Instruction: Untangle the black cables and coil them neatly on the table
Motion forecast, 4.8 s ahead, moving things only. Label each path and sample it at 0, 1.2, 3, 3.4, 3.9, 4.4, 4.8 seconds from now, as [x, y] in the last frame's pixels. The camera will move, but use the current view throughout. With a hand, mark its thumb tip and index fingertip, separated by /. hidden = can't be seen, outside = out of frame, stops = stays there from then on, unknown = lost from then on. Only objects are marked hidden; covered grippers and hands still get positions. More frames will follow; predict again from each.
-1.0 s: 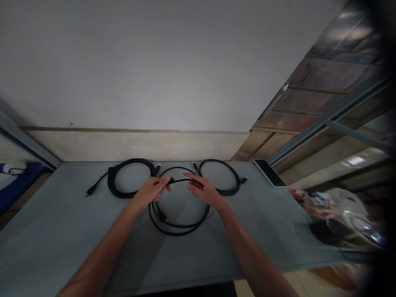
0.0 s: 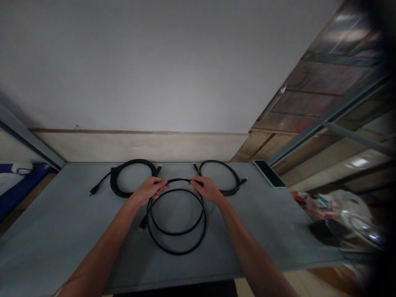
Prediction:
black HDMI cable: [177, 218] [179, 218] [180, 198] [181, 216] [183, 200] [184, 201] [182, 207]
left hand: [170, 181]/[170, 187] [176, 185]/[175, 190] [168, 178]/[166, 184] [173, 184]/[170, 193] [169, 180]/[171, 182] [165, 182]/[162, 182] [163, 195]/[157, 197]

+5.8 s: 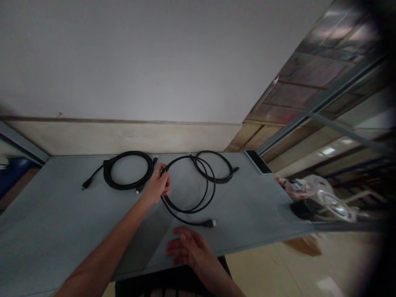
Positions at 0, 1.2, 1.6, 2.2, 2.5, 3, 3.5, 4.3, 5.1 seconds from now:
black HDMI cable: [187, 187] [177, 176] [174, 175] [138, 171] [130, 166] [130, 172] [133, 172] [130, 173] [130, 173]
black HDMI cable: [214, 167] [214, 167] [214, 167] [214, 167] [214, 167] [214, 167] [214, 167] [200, 169] [189, 169]
right hand: [184, 233]/[175, 232] [203, 176]/[201, 173] [199, 168]/[198, 174] [161, 159]/[158, 160] [149, 157]/[149, 151] [148, 163]/[148, 158] [153, 151]/[155, 146] [187, 178]/[183, 177] [191, 176]/[197, 181]

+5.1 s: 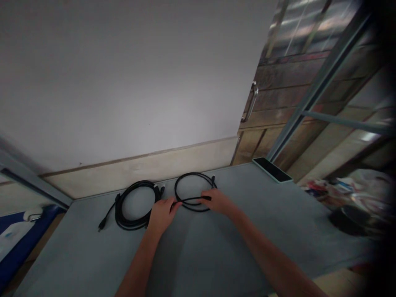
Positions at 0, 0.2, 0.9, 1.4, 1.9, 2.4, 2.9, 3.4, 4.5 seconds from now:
black HDMI cable: [195, 192] [196, 192] [205, 186] [207, 186] [218, 187] [224, 193] [228, 197] [208, 203] [216, 207]
left hand: [180, 203]/[177, 205] [166, 198]/[161, 206] [141, 194]/[139, 205] [158, 196]/[163, 206] [173, 206]/[171, 217] [195, 229]/[188, 233] [192, 217]/[193, 207] [198, 222]/[196, 231] [180, 208]/[167, 218]
right hand: [197, 200]/[204, 205] [206, 185]/[215, 194] [220, 177]/[227, 186] [223, 176]/[231, 185] [234, 171]/[238, 180] [225, 186]/[235, 195] [225, 202]/[239, 208] [217, 225]/[224, 231] [226, 206]/[232, 212]

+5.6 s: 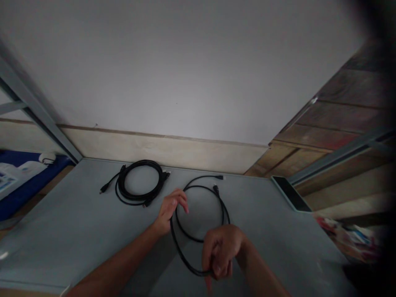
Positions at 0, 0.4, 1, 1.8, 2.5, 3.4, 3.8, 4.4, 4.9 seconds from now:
black HDMI cable: [200, 222] [202, 207] [195, 198] [195, 192] [199, 194] [198, 194] [197, 194] [199, 196] [202, 204]
left hand: [173, 195]/[186, 211] [190, 206]/[187, 212] [187, 199]/[176, 210] [196, 214]/[194, 217] [198, 222]/[180, 228] [200, 219]/[203, 224] [204, 224]/[199, 231] [208, 235]/[199, 241] [202, 257]/[189, 258]
right hand: [219, 275]/[211, 281] [190, 223]/[194, 230] [218, 191]/[223, 202] [216, 196]/[217, 203] [228, 190]/[224, 197] [236, 191]/[231, 194] [230, 189]/[223, 190] [234, 192]/[229, 197] [245, 190]/[237, 195]

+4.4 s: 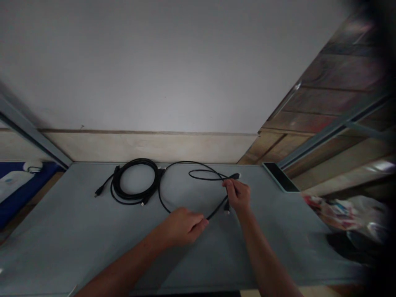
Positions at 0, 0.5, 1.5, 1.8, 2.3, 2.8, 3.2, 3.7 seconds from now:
black HDMI cable: [196, 189] [199, 196] [198, 191] [204, 202] [214, 206] [212, 205] [207, 202] [207, 198]
left hand: [207, 224]/[199, 232] [202, 245]/[190, 249] [210, 224]/[209, 232] [219, 264]/[207, 267] [202, 223]/[194, 233] [204, 220]/[196, 232] [200, 216]/[191, 233] [182, 206]/[169, 216]
right hand: [229, 181]/[224, 187] [239, 179]/[232, 184] [244, 182]/[235, 183] [255, 177]/[241, 179] [255, 174]/[243, 178] [223, 180]/[221, 186] [228, 177]/[224, 184] [244, 173]/[238, 180]

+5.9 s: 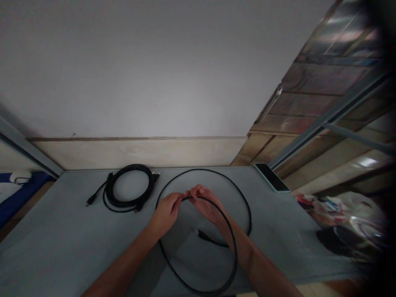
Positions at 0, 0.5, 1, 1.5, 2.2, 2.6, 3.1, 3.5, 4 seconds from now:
black HDMI cable: [204, 224] [206, 223] [207, 211] [203, 206] [202, 205] [197, 189] [193, 188] [191, 192] [189, 189]
left hand: [181, 199]/[187, 198] [175, 214]/[172, 216] [144, 198]/[139, 202] [152, 193]/[154, 191] [147, 178]/[144, 185] [127, 173]/[124, 180] [139, 172]/[142, 176] [138, 175]/[137, 182] [150, 182]/[152, 192]
right hand: [200, 192]/[195, 190] [200, 206]/[196, 207] [216, 191]/[213, 189] [216, 181]/[212, 176] [214, 180]/[211, 176] [223, 177]/[220, 175] [205, 181]/[202, 178] [188, 200]/[184, 204] [194, 193]/[185, 195]

